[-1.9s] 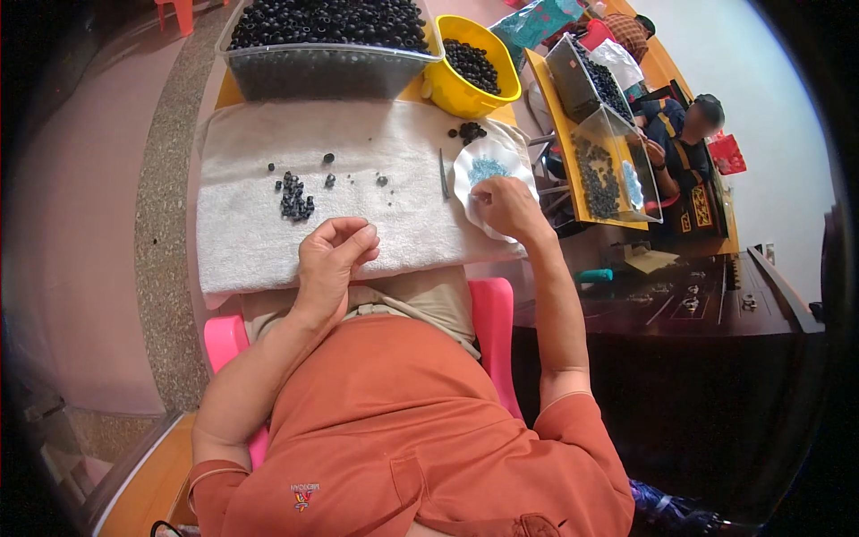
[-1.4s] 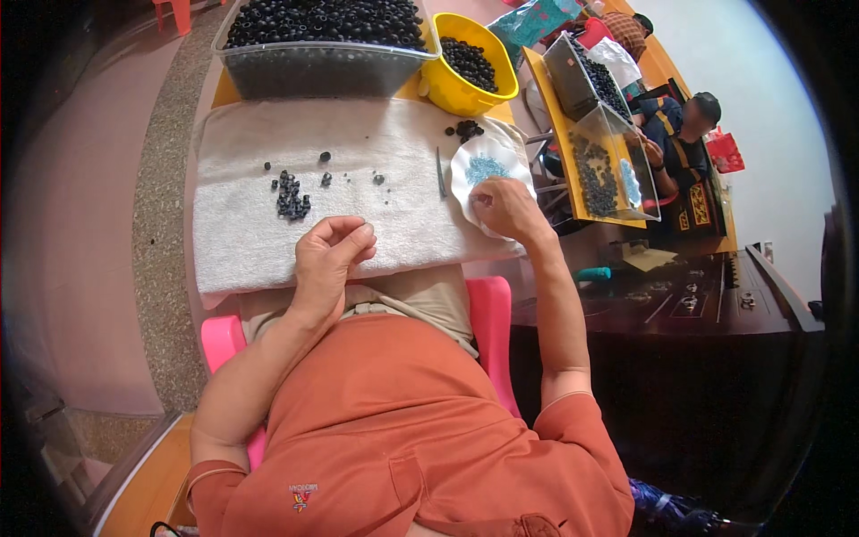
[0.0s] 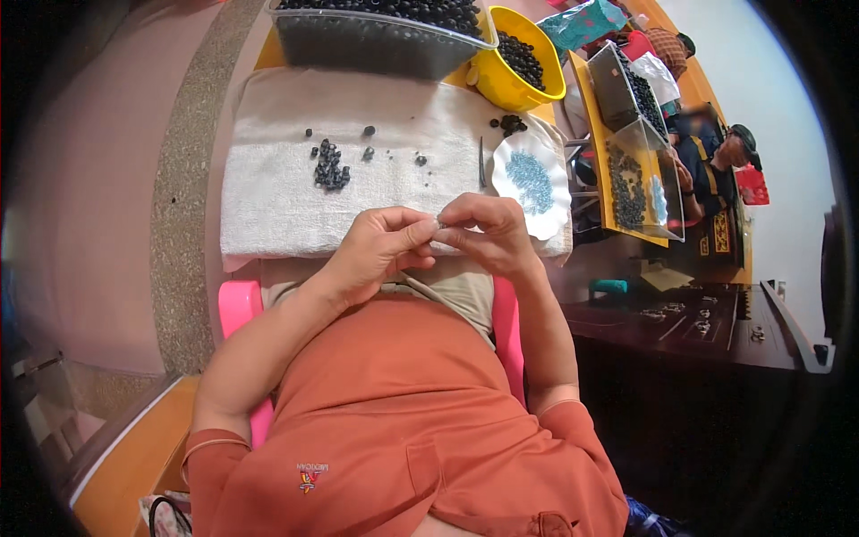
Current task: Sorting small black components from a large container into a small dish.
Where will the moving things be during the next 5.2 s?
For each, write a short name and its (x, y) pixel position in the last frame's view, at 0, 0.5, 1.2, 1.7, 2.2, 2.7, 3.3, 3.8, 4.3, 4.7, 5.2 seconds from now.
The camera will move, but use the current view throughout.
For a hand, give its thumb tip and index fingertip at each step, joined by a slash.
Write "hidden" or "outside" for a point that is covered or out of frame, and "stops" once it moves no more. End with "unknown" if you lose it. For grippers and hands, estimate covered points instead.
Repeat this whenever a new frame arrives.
right hand: (440, 235)/(445, 225) (439, 236)/(440, 231) (441, 227)/(437, 220) (440, 230)/(443, 224) (441, 227)/(434, 214) (441, 229)/(437, 221) (442, 227)/(441, 218) (435, 225)/(432, 223) (434, 222)/(430, 218) (449, 216)/(447, 214) (517, 191)/(520, 181)

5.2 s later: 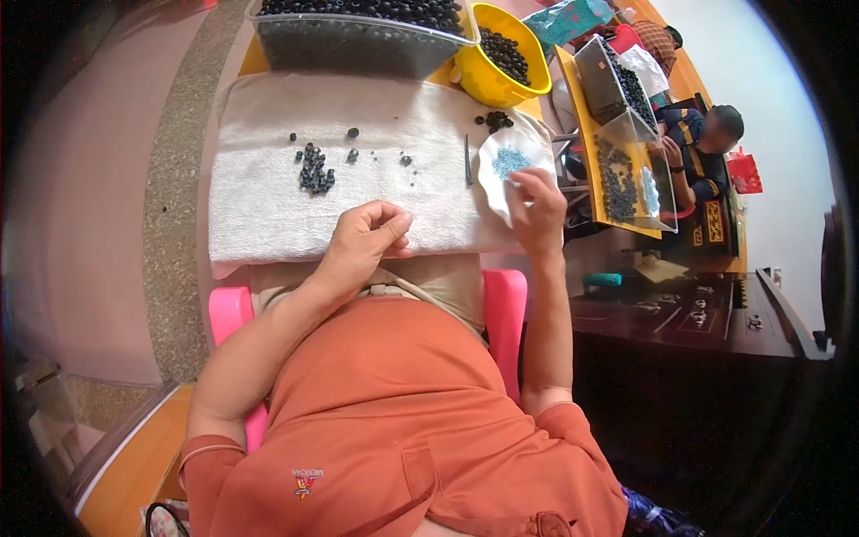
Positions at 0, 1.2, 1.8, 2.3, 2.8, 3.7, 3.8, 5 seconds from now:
small black plastic insert: (405, 160) (405, 160) (405, 160) (405, 160) (405, 160) (409, 161) (410, 162) (424, 199)
left hand: (405, 216)/(408, 223) (405, 220)/(408, 212) (407, 222)/(404, 213) (416, 237)/(413, 229) (402, 219)/(398, 214) stops
right hand: (504, 187)/(507, 176) (421, 221)/(419, 213) (424, 221)/(425, 213) (428, 240)/(425, 236) (415, 230)/(406, 215) (421, 168)/(419, 157) (422, 169)/(420, 158) (429, 201)/(429, 196)

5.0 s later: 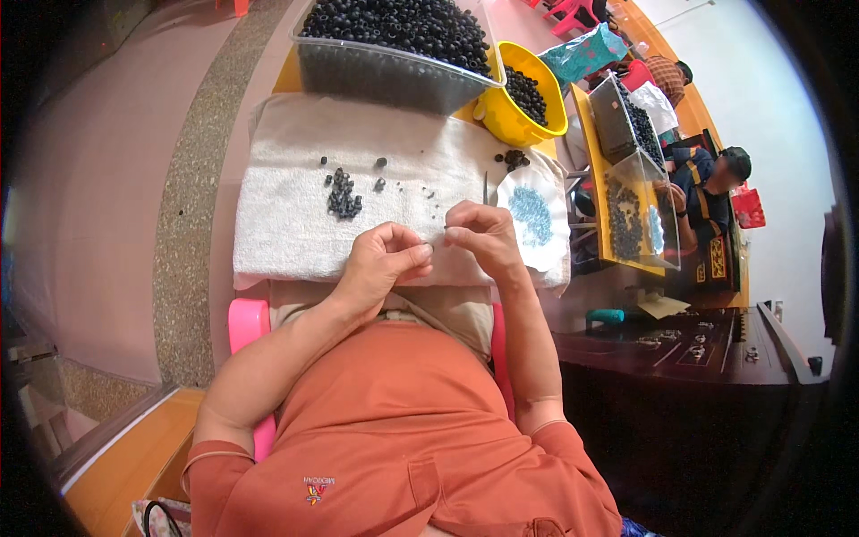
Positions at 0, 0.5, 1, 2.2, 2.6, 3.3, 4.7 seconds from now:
small black plastic insert: (446, 231) (436, 248) (435, 250) hidden hidden hidden hidden
round black plastic cap: hidden (431, 249) (430, 250) hidden hidden (430, 241) (514, 168)
right hand: (450, 233)/(450, 229) (443, 252)/(440, 243) (441, 253)/(438, 249) (422, 263)/(427, 236) (421, 261)/(425, 234) (427, 252)/(434, 228) (513, 178)/(518, 159)

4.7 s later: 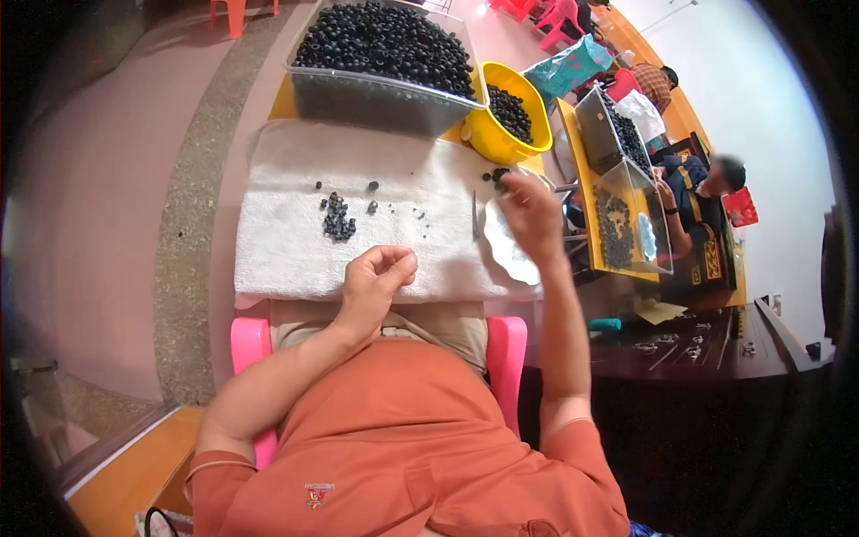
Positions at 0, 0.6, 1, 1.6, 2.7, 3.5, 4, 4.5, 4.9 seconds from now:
round black plastic cap: (373, 185) (373, 185) (373, 185) (391, 198) hidden (418, 261) stops
right hand: (501, 196)/(505, 177) (394, 207)/(388, 193) (388, 212)/(384, 200) (401, 208)/(399, 194) (416, 268)/(416, 251) (516, 251)/(515, 242) (518, 252)/(515, 251) stops

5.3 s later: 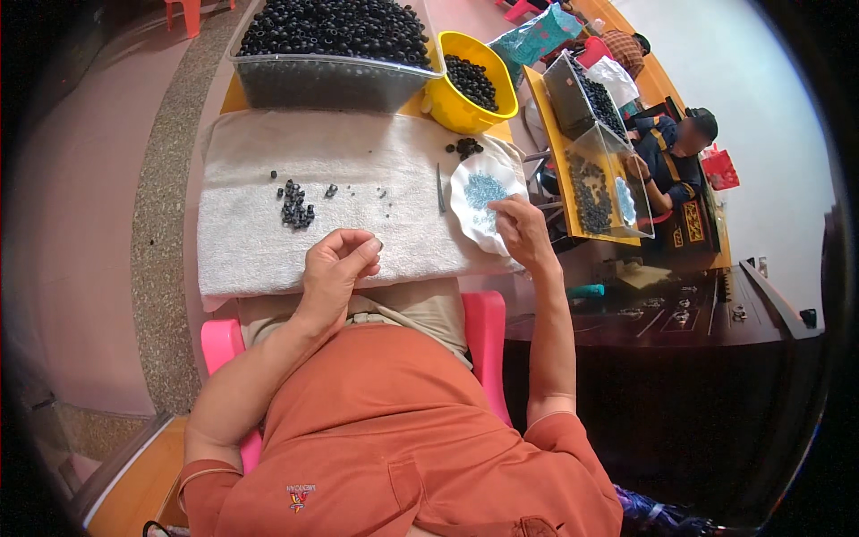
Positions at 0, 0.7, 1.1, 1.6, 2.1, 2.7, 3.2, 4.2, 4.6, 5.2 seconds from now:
small black plastic insert: (333, 188) (333, 188) (333, 188) (333, 188) (333, 188) (333, 188) (339, 194) (375, 198) (383, 200) (389, 215)
tiny translucent blue piece: (489, 205) hidden hidden (386, 243) (385, 240) hidden hidden hidden hidden hidden
right hand: (502, 219)/(494, 208) (433, 235)/(427, 231) (434, 239)/(427, 230) (394, 247)/(392, 245) (390, 250)/(387, 246) (366, 200)/(364, 190) (343, 200)/(343, 194) (388, 207)/(383, 201) (393, 206)/(387, 205) (397, 215)/(391, 212)

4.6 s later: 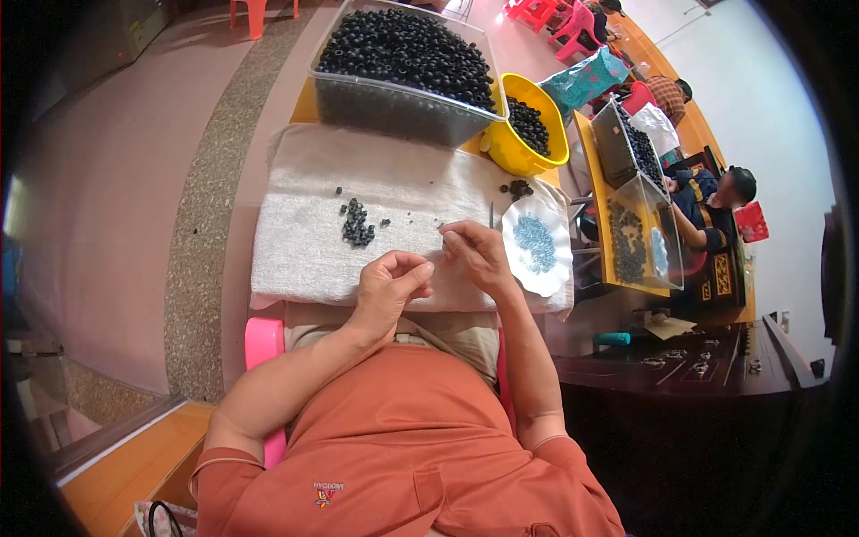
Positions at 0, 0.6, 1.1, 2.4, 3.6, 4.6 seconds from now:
small black plastic insert: (440, 230) (445, 245) (431, 258) (434, 266) hidden hidden
right hand: (448, 236)/(442, 234) (451, 246)/(445, 242) (438, 259)/(435, 251) (438, 266)/(436, 263) (421, 279)/(431, 257) (427, 272)/(435, 257)

